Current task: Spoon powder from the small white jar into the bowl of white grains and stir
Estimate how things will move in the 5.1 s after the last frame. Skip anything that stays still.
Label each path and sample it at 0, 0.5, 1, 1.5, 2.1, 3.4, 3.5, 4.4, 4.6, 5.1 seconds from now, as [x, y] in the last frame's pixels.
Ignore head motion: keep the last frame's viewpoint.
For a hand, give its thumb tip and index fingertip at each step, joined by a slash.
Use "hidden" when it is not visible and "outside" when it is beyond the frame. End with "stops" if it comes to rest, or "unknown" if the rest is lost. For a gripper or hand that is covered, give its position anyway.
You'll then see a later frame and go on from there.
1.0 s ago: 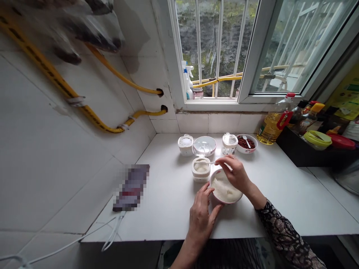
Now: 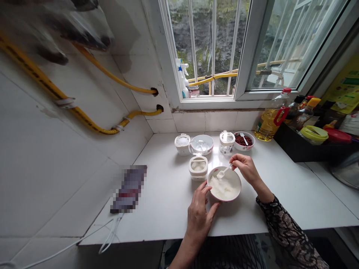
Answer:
small white plastic spoon: [224, 172] [224, 171] [215, 164] [209, 160] [221, 173] [207, 159] [205, 163] [222, 173] stops
right hand: [233, 162]/[230, 165] [232, 162]/[230, 163] [223, 158]/[222, 159] [221, 159]/[216, 160] [227, 167]/[223, 171] [218, 158]/[215, 159] [215, 162]/[210, 163] [230, 165]/[226, 169] [230, 166]/[224, 169] [232, 163]/[229, 166]

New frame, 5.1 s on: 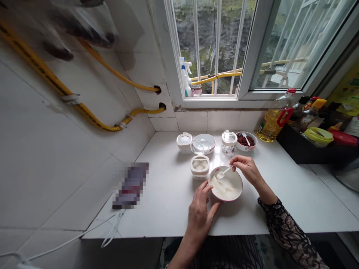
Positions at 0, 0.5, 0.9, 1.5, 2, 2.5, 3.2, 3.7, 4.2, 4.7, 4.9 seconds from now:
small white plastic spoon: [224, 172] [224, 170] [219, 157] [222, 168] [226, 174] [227, 171] [219, 161] [212, 160] [223, 173] stops
right hand: [234, 163]/[231, 166] [233, 162]/[231, 164] [226, 156]/[223, 156] [232, 159]/[228, 162] [233, 165]/[229, 170] [235, 161]/[233, 164] [228, 157]/[226, 158] [225, 159]/[221, 161] [230, 166]/[225, 169] [233, 162]/[231, 163] [233, 162]/[231, 163]

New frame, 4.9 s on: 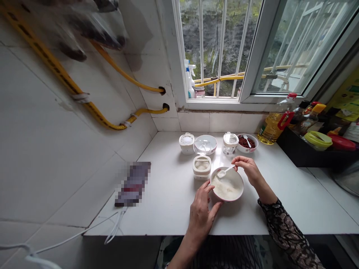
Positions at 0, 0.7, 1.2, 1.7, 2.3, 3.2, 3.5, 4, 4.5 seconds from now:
small white plastic spoon: [225, 171] [208, 165] [224, 175] [226, 172] [225, 173] [215, 162] [223, 171] stops
right hand: [234, 163]/[232, 164] [219, 164]/[214, 167] [231, 167]/[227, 171] [235, 164]/[231, 166] [234, 164]/[231, 166] [227, 159]/[224, 160] [231, 164]/[227, 168] [233, 163]/[230, 166] [232, 163]/[231, 164]

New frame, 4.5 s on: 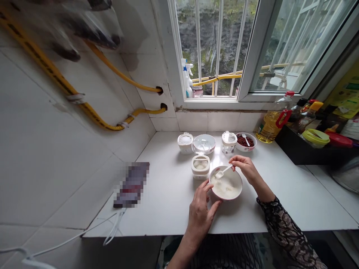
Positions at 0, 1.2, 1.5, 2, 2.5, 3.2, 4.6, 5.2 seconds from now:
small white plastic spoon: [223, 171] [221, 174] [225, 171] [224, 171] [207, 162] [222, 173] [206, 164] [221, 173]
right hand: [231, 162]/[229, 163] [227, 166]/[223, 169] [233, 162]/[229, 165] [232, 162]/[230, 163] [217, 161]/[212, 163] [227, 167]/[223, 171] [217, 163]/[211, 166] [228, 166]/[223, 170]

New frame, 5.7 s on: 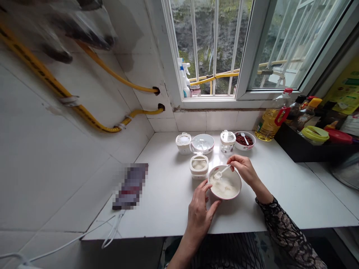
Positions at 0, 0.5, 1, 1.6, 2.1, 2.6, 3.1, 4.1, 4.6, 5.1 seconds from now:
small white plastic spoon: [222, 172] [222, 171] [217, 166] [215, 160] [218, 173] [221, 172] [222, 172] [205, 162] [222, 166] [222, 171]
right hand: [231, 163]/[228, 165] [231, 163]/[228, 165] [226, 159]/[224, 160] [227, 157]/[223, 159] [225, 167]/[221, 171] [230, 164]/[225, 167] [231, 163]/[228, 165] [216, 161]/[211, 163] [231, 159]/[227, 161] [230, 164]/[226, 168]

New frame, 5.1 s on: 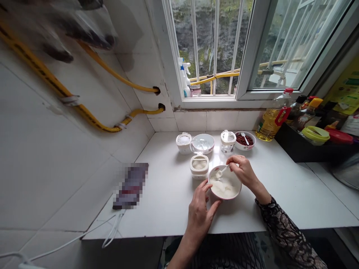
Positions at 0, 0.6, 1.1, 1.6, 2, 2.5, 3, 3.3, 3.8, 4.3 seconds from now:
small white plastic spoon: [222, 171] [221, 169] [204, 165] [224, 170] [221, 172] [222, 171] [209, 159] [207, 161] [223, 173] [220, 172]
right hand: [230, 164]/[226, 167] [230, 161]/[227, 162] [216, 163]/[210, 166] [231, 163]/[227, 167] [230, 165]/[226, 168] [232, 162]/[229, 164] [220, 158]/[218, 158] [218, 162]/[212, 165] [229, 165]/[225, 168] [230, 163]/[227, 165]

